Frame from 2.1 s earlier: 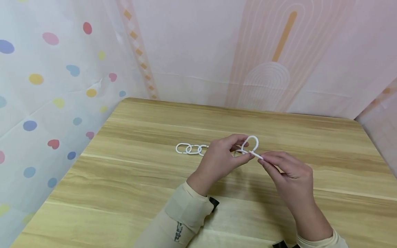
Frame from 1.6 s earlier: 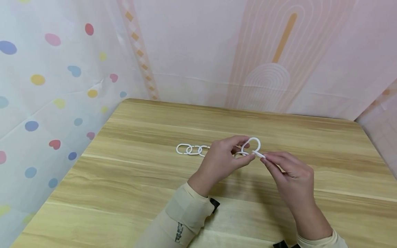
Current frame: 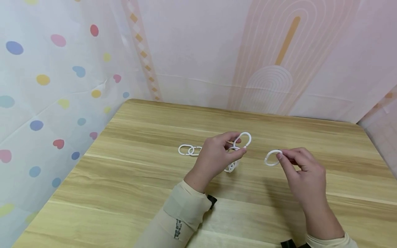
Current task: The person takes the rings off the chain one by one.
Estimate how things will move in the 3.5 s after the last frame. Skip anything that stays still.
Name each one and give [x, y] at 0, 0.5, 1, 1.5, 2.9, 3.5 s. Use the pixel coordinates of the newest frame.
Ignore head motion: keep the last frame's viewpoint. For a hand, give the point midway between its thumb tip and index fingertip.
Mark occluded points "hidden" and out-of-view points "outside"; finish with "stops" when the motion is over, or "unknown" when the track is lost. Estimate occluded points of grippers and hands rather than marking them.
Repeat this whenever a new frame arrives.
white plastic C-shaped ring: [274, 158] [283, 158] [292, 157] [292, 156] [295, 163] [298, 169]
right hand: [268, 155] [277, 151] [285, 149] [286, 149] [286, 155] [289, 163]

